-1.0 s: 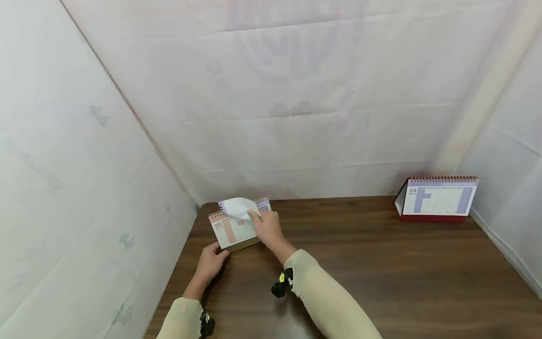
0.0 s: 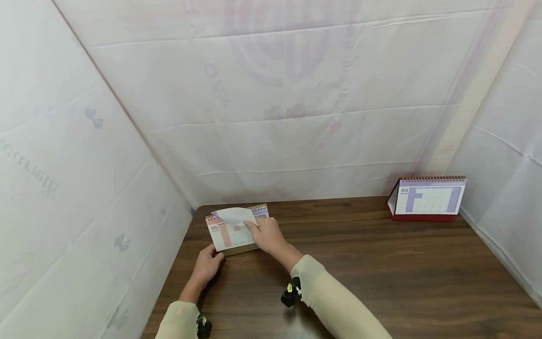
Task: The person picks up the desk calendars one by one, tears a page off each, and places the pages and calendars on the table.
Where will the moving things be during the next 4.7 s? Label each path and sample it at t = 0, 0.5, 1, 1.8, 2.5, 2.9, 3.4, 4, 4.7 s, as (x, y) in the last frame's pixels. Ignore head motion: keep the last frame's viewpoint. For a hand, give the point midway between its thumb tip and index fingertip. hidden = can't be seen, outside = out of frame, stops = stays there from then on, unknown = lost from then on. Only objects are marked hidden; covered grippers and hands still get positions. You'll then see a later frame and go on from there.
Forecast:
purple and white calendar page: (240, 215) (240, 215) (241, 213) (246, 212) (244, 215) (248, 213) (251, 212) (252, 213) (248, 220)
right hand: (238, 226) (240, 225) (242, 225) (245, 224) (244, 229) (247, 228) (248, 224) (248, 225) (247, 234)

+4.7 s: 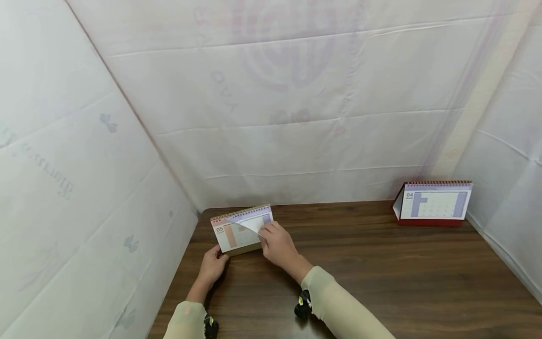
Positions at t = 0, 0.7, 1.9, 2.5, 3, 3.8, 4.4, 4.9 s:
purple and white calendar page: (252, 222) (256, 215) (264, 212) (264, 212) (267, 212) (270, 211) (256, 224) (252, 227)
right hand: (251, 236) (258, 230) (259, 229) (259, 227) (259, 226) (260, 225) (254, 236) (261, 233)

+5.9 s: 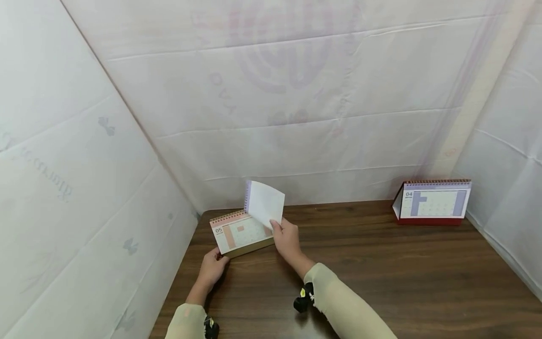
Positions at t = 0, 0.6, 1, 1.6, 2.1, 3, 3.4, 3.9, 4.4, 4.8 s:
purple and white calendar page: (264, 204) (270, 203) (271, 202) (277, 205) (278, 206) (258, 218) (277, 208) (279, 206) (282, 207) (271, 207)
right hand: (264, 220) (265, 220) (264, 221) (265, 220) (264, 220) (259, 230) (270, 230) (266, 229) (267, 225) (265, 224)

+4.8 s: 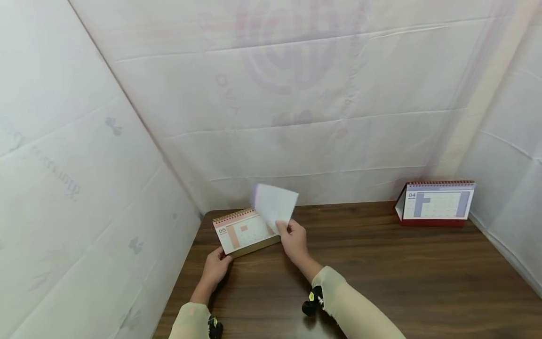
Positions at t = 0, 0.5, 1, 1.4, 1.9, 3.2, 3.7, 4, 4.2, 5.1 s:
desk calendar with tan base: (246, 232) (233, 237) (246, 231) (246, 231) (246, 231) (238, 238) (242, 235) stops
purple and white calendar page: (274, 206) (254, 231) (277, 209) (282, 209) (285, 204) (253, 223) (255, 220) (259, 218) (257, 221) (288, 201)
right hand: (268, 223) (257, 230) (273, 222) (273, 221) (275, 218) (269, 227) (269, 222) (264, 223) (266, 221) (271, 219)

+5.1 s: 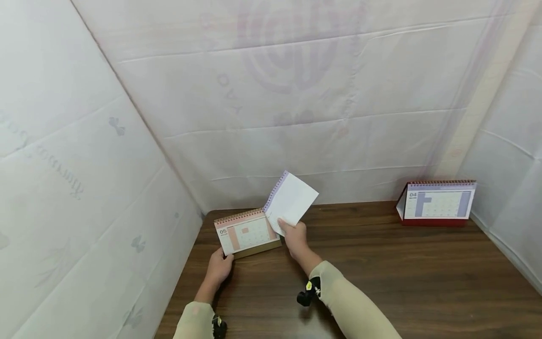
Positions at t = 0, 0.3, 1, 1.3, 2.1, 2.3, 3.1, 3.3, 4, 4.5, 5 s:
purple and white calendar page: (289, 202) (290, 203) (291, 199) (287, 197) (298, 197) (298, 198) (308, 202) (307, 205) (303, 232) (309, 252) (311, 251)
right hand: (272, 219) (272, 219) (276, 216) (277, 213) (282, 212) (283, 212) (292, 217) (294, 222) (317, 233) (311, 256) (305, 264)

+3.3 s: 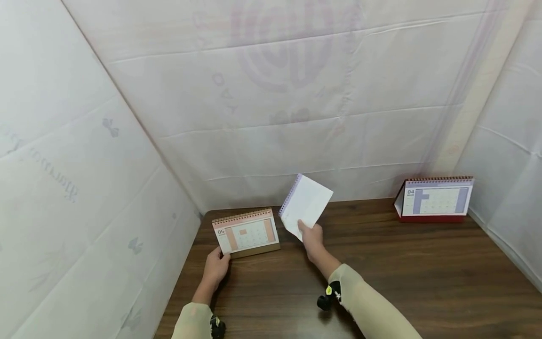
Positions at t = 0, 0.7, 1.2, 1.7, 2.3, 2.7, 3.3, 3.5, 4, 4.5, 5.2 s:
purple and white calendar page: (305, 204) (302, 232) (308, 251) (309, 251) (307, 235) (306, 230) (307, 224) stops
right hand: (292, 221) (316, 232) (310, 256) (304, 263) (302, 245) (300, 237) (301, 231) (301, 230) (301, 228) (301, 227) (272, 249)

